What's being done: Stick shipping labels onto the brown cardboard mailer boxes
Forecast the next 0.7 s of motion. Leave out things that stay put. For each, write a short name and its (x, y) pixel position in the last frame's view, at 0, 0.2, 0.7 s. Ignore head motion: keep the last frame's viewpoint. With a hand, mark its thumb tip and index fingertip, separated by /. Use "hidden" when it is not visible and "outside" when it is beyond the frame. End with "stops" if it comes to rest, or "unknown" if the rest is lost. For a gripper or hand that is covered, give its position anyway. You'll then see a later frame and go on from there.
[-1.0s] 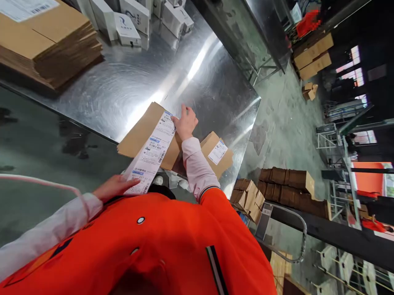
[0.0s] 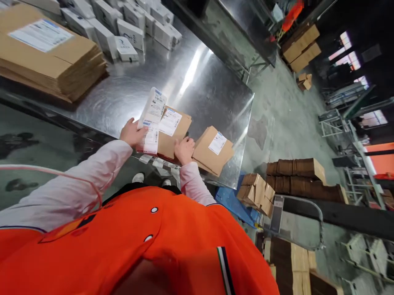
strip of white shipping labels: (151, 121) (150, 108) (167, 147)
flat brown cardboard mailer: (169, 133) (184, 121) (213, 148)
left hand: (148, 128)/(147, 125) (153, 120)/(152, 119) (162, 157)/(159, 154)
right hand: (175, 137)/(185, 133) (190, 138)/(196, 132) (163, 148)/(162, 145)

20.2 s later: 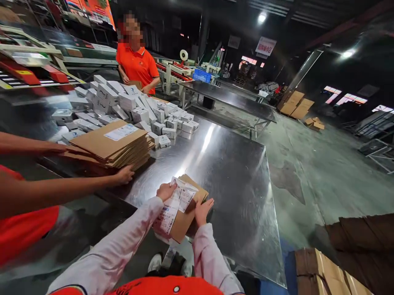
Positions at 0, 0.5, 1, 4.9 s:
strip of white shipping labels: (172, 206) (174, 216) (176, 227) hidden
flat brown cardboard mailer: (187, 206) (221, 198) (223, 214) (223, 214)
right hand: (197, 199)/(203, 196) (235, 199)/(241, 194) (178, 215)/(176, 212) unknown

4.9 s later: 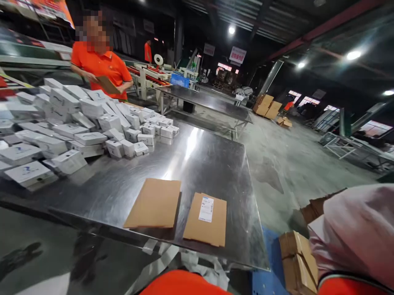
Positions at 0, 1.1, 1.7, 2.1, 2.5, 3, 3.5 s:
strip of white shipping labels: hidden hidden hidden (128, 234) (146, 246) (154, 228) (157, 219)

